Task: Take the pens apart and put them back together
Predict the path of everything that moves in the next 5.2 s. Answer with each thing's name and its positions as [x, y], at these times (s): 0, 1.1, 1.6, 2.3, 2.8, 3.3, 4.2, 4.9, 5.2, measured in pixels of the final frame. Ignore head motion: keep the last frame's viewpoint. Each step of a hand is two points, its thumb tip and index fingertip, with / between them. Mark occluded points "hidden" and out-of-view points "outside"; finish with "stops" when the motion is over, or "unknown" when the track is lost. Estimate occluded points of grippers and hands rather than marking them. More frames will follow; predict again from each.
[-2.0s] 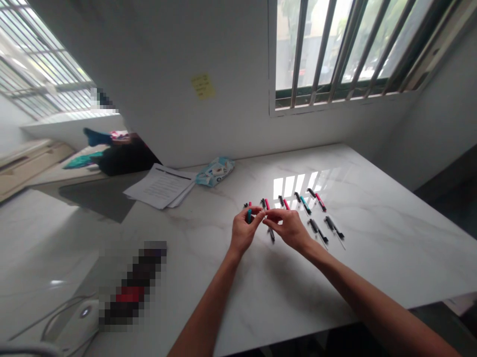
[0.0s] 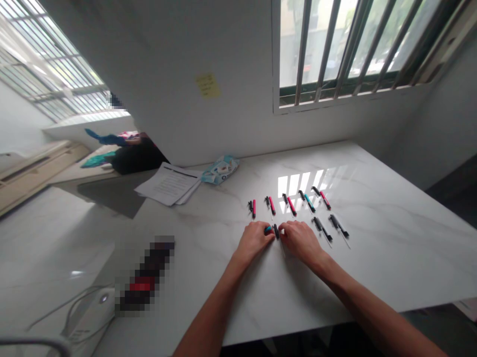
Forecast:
teal pen barrel: [268, 229] [273, 212] [292, 214] [288, 228] [281, 234] [279, 240] stops
left hand: [271, 235]/[272, 236] [268, 208]/[265, 203] [288, 224]/[285, 218] [273, 240]/[276, 241] [272, 242]/[274, 241] [273, 240]/[274, 242] [235, 203]/[234, 207] [233, 207]/[232, 210] [235, 207]/[234, 211]
right hand: [284, 232]/[280, 233] [284, 221]/[284, 217] [300, 205]/[298, 198] [287, 245]/[282, 247] [291, 249]/[283, 248] [291, 238]/[285, 239] [268, 210]/[258, 196] [252, 211]/[242, 195] [250, 212]/[242, 197]

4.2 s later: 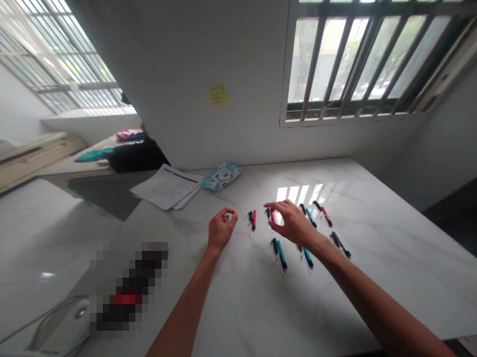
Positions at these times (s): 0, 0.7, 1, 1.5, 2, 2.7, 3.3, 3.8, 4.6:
black pen grip section: [250, 216] [250, 216] [250, 216] [251, 216] [235, 212] stops
right hand: [272, 222]/[263, 207] [253, 221]/[244, 204] [252, 222]/[244, 206] [252, 221]/[245, 210] [238, 220]/[228, 205] [242, 209]/[239, 202] [240, 211]/[238, 207] [241, 211]/[243, 214] [242, 209]/[247, 219]

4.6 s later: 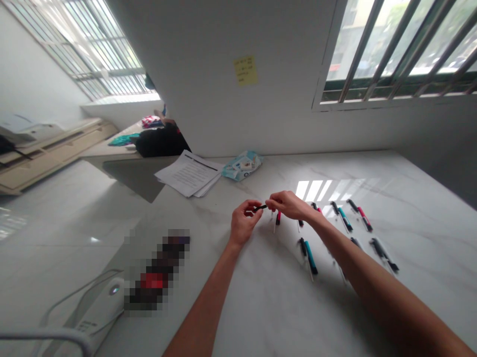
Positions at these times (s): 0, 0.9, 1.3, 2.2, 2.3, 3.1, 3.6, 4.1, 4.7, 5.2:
red pen barrel: [278, 217] [268, 207] [259, 212] [262, 213] [262, 213] [262, 213] [261, 212] [259, 211] [259, 212] [264, 212]
thin pen refill: [274, 224] [274, 224] [274, 224] [274, 224] [274, 224] [274, 224] [274, 224] [275, 225] [285, 182] [273, 188]
right hand: [266, 201]/[271, 212] [270, 222]/[261, 196] [269, 218]/[264, 203] [265, 204]/[266, 204] [265, 204]/[266, 204] [266, 197]/[268, 196] [268, 201]/[265, 201] [277, 223]/[274, 227] [282, 179]/[276, 175] [266, 195]/[265, 196]

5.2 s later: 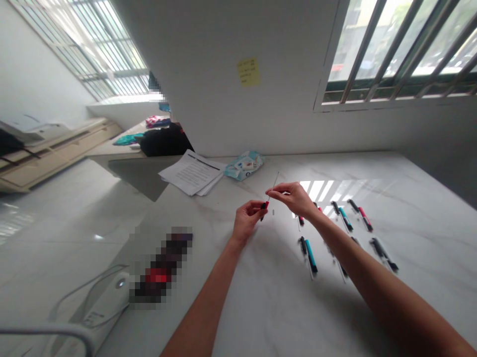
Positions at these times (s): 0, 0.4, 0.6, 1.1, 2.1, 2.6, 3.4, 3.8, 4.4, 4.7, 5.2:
red pen barrel: [265, 209] [260, 207] [259, 206] [262, 210] [267, 212] [267, 212] [267, 212] [267, 213] [267, 214] [259, 206] [255, 207]
black pen grip section: [263, 205] [256, 201] [255, 200] [260, 206] [266, 207] [266, 207] [267, 208] [267, 208] [268, 205] [284, 181] [292, 188]
thin pen refill: [274, 186] [257, 190] [254, 188] [266, 191] [274, 195] [275, 194] [275, 195] stops
small pen spring: [274, 211] [274, 211] [273, 211] [281, 180] [282, 180] [280, 181] [280, 183] [279, 185] hidden hidden hidden
left hand: [270, 210]/[266, 206] [263, 206]/[259, 201] [262, 205]/[257, 200] [266, 209]/[263, 204] [273, 212]/[268, 207] [273, 212]/[269, 207] [274, 212]/[269, 207] [273, 212]/[270, 207] [275, 213]/[270, 208] [265, 209]/[264, 204] [260, 207]/[261, 204]
right hand: [267, 193]/[266, 195] [275, 205]/[267, 204] [276, 211]/[271, 214] [280, 184]/[278, 182] [281, 182]/[280, 176] [279, 184]/[279, 178] [280, 183]/[279, 181] [279, 186]/[279, 184] [269, 207]/[266, 204] [285, 177]/[282, 174] [287, 193]/[279, 184]

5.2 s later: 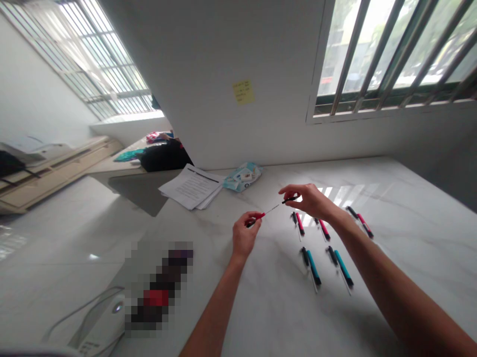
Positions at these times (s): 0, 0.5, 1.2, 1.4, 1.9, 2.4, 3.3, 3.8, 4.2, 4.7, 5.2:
red pen barrel: [256, 219] [257, 220] [259, 222] [260, 222] [261, 222] [260, 222] [261, 222] [261, 221] [262, 223] [271, 230] [278, 241]
black pen grip section: [291, 198] [287, 201] [278, 213] [279, 212] [275, 213] [275, 214] [275, 214] [274, 213] [276, 216] [288, 226] [286, 242]
left hand: [260, 219]/[262, 215] [262, 219]/[264, 215] [266, 221]/[266, 217] [266, 221]/[267, 217] [266, 221]/[265, 217] [265, 221]/[265, 216] [266, 221]/[266, 216] [266, 220]/[266, 217] [269, 222]/[268, 218] [280, 230]/[277, 224] [281, 237]/[282, 221]
right hand: [287, 203]/[278, 195] [283, 206]/[276, 202] [275, 217]/[268, 214] [272, 215]/[268, 215] [284, 211]/[278, 210] [281, 211]/[282, 214] [279, 215]/[277, 212] [278, 214]/[279, 214] [279, 213]/[283, 216] [292, 226]/[293, 225] [290, 245]/[293, 245]

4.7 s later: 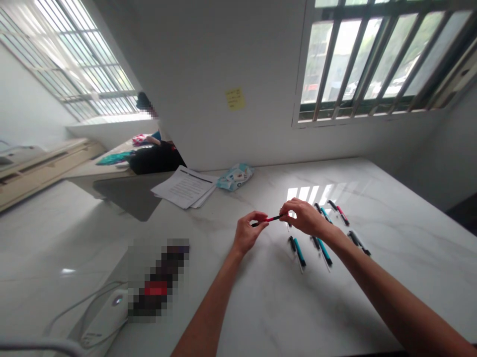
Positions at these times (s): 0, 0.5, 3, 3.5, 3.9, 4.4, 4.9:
red pen barrel: [262, 222] [268, 231] [262, 217] [262, 217] [265, 214] stops
black pen grip section: [276, 218] [275, 232] [263, 207] stops
right hand: [280, 218]/[281, 217] [279, 234]/[281, 235] unknown

